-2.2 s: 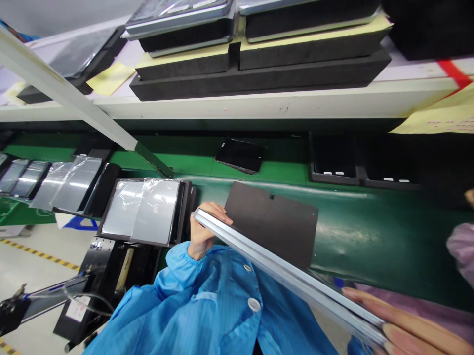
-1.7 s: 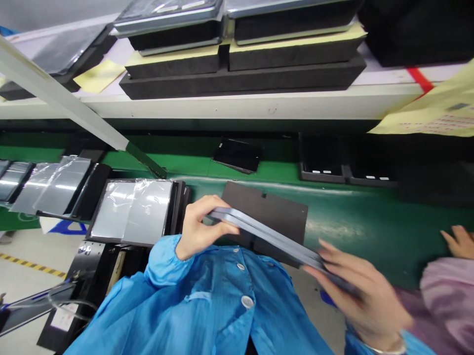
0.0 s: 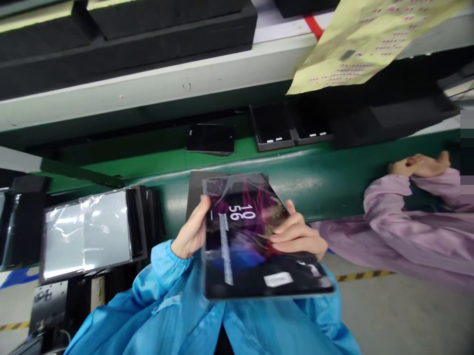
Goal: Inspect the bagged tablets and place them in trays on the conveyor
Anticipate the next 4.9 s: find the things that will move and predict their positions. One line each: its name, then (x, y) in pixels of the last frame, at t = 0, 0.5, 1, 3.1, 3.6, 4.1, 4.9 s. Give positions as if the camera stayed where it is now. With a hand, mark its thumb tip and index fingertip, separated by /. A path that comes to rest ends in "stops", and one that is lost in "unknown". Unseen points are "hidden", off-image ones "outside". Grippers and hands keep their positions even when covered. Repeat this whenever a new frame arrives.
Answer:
bagged tablet with pink lock screen: (256, 237) (231, 215) (230, 208) (285, 194) (364, 181) stops
bagged tablet with dark lock screen: (263, 242) (292, 196) (298, 193) (409, 173) stops
bagged tablet with black screen: (211, 138) (211, 138) (211, 138) (211, 138) (236, 140) (224, 147) (192, 207)
black foam tray: (292, 133) (292, 133) (292, 133) (292, 133) (295, 137) (296, 137) (236, 214)
pair of bagged silver-blue tablets: (290, 121) (290, 121) (290, 121) (290, 121) (306, 128) (298, 128) (241, 193)
left hand: (209, 186)/(222, 191) (211, 206)/(201, 189) (208, 203)/(201, 184) unknown
right hand: (272, 243)/(273, 248) (289, 250)/(305, 205) (296, 254)/(317, 205) (285, 161)/(285, 160) (286, 131)/(282, 136) (284, 134)/(281, 137) (234, 223)/(232, 223)

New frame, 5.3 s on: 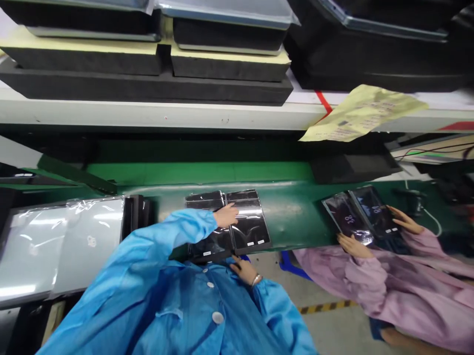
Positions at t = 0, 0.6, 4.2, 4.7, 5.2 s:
bagged tablet with black screen: (207, 227) (212, 225) hidden outside hidden
left hand: (235, 203)/(235, 202) (201, 225)/(187, 216) unknown
right hand: (230, 258)/(232, 261) (223, 227)/(230, 228) unknown

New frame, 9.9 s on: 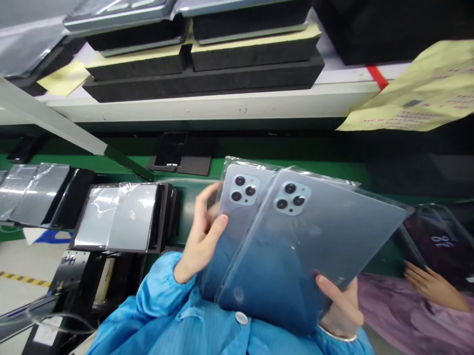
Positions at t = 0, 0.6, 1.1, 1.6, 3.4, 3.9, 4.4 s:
pair of bagged silver-blue tablets: (289, 247) (280, 250) (290, 255) (294, 255) (274, 271) (275, 276) (281, 261)
left hand: (230, 217)/(216, 182) (232, 220)/(224, 211) (248, 237)/(250, 245) (257, 253)/(255, 258) (221, 234)/(231, 232) (219, 239)/(228, 232) (234, 240)/(241, 235)

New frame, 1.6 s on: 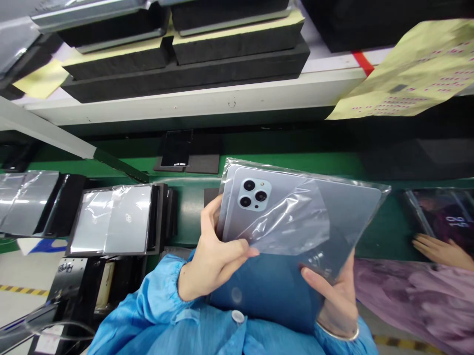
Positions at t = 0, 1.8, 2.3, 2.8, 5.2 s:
pair of bagged silver-blue tablets: (289, 247) (269, 264) (271, 269) (275, 254) (242, 291)
left hand: (252, 247)/(250, 253) (214, 231)/(225, 228) (214, 236)/(223, 228) (229, 236)/(236, 230) (171, 301)/(172, 256)
right hand: (299, 258)/(327, 229) (285, 248)/(279, 247) (279, 255)/(279, 247) (309, 273)/(311, 240) unknown

